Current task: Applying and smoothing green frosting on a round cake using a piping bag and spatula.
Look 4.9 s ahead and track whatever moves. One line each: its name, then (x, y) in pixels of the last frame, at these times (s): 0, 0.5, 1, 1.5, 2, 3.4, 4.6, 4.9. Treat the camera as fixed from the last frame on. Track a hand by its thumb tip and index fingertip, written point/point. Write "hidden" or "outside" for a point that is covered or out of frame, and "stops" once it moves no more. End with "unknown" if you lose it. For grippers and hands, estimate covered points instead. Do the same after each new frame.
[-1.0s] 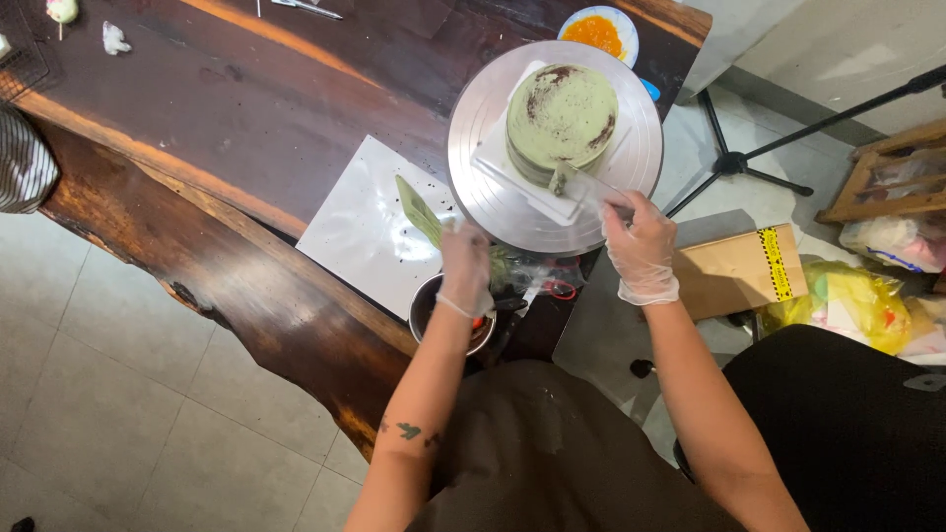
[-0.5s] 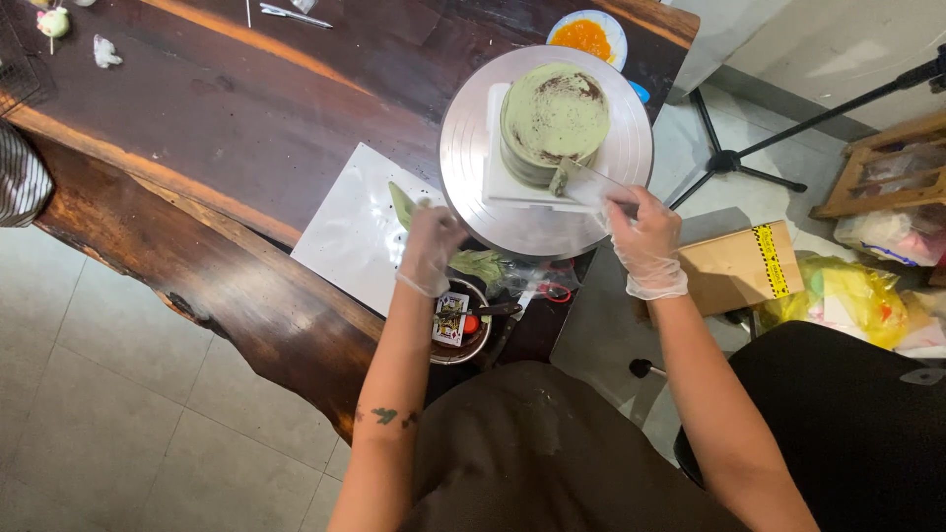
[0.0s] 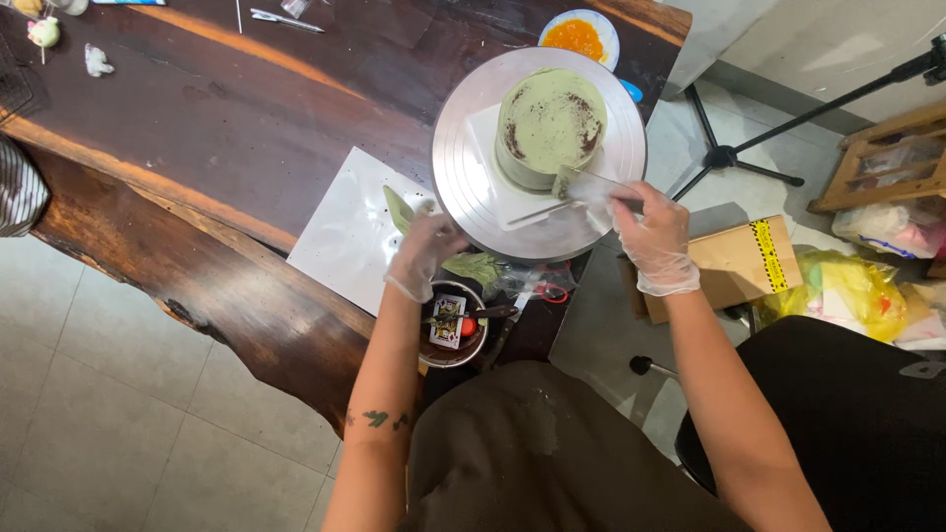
green frosted round cake on white board: (550, 126) (548, 131) (523, 121) (512, 118) (508, 109) (510, 110) (542, 113) (538, 112)
silver cake turntable: (540, 157) (537, 157) (523, 147) (517, 144) (515, 136) (520, 135) (543, 132) (543, 132)
clear plastic frosting scraper: (587, 188) (605, 188) (623, 151) (602, 122) (587, 162) (605, 181) (571, 241) (566, 242)
left hand: (455, 229)/(432, 199) (454, 222)/(431, 189) (422, 211)/(412, 185) (424, 221)/(407, 196) (424, 217)/(405, 193) (455, 230)/(435, 208) (545, 182)/(460, 82) (542, 180)/(459, 85)
right hand: (610, 203)/(610, 196) (630, 201)/(629, 197) (636, 187)/(641, 179) (586, 159)/(592, 155) (575, 203)/(581, 205) (619, 203)/(622, 198) (578, 196)/(597, 212) (586, 207)/(594, 214)

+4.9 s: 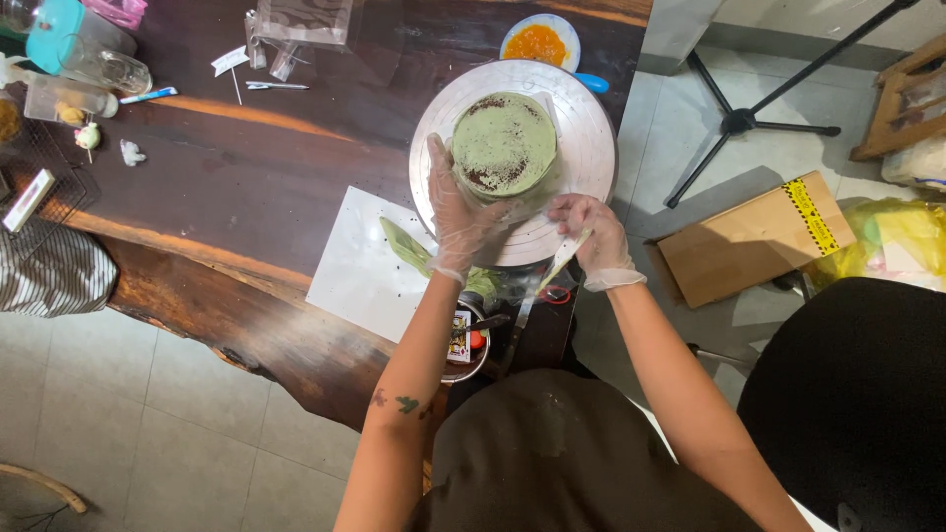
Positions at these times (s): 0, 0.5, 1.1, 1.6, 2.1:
clear plastic frosting scraper: (562, 260) (546, 270) (542, 279) stops
left hand: (524, 206)/(425, 135) (530, 200)/(429, 138) (521, 197)/(429, 130) (522, 199)/(432, 119) (539, 194)/(427, 166)
right hand: (575, 223)/(586, 228) (571, 232)/(562, 224) (570, 237)/(549, 211) (565, 239)/(549, 223) (559, 242)/(548, 232)

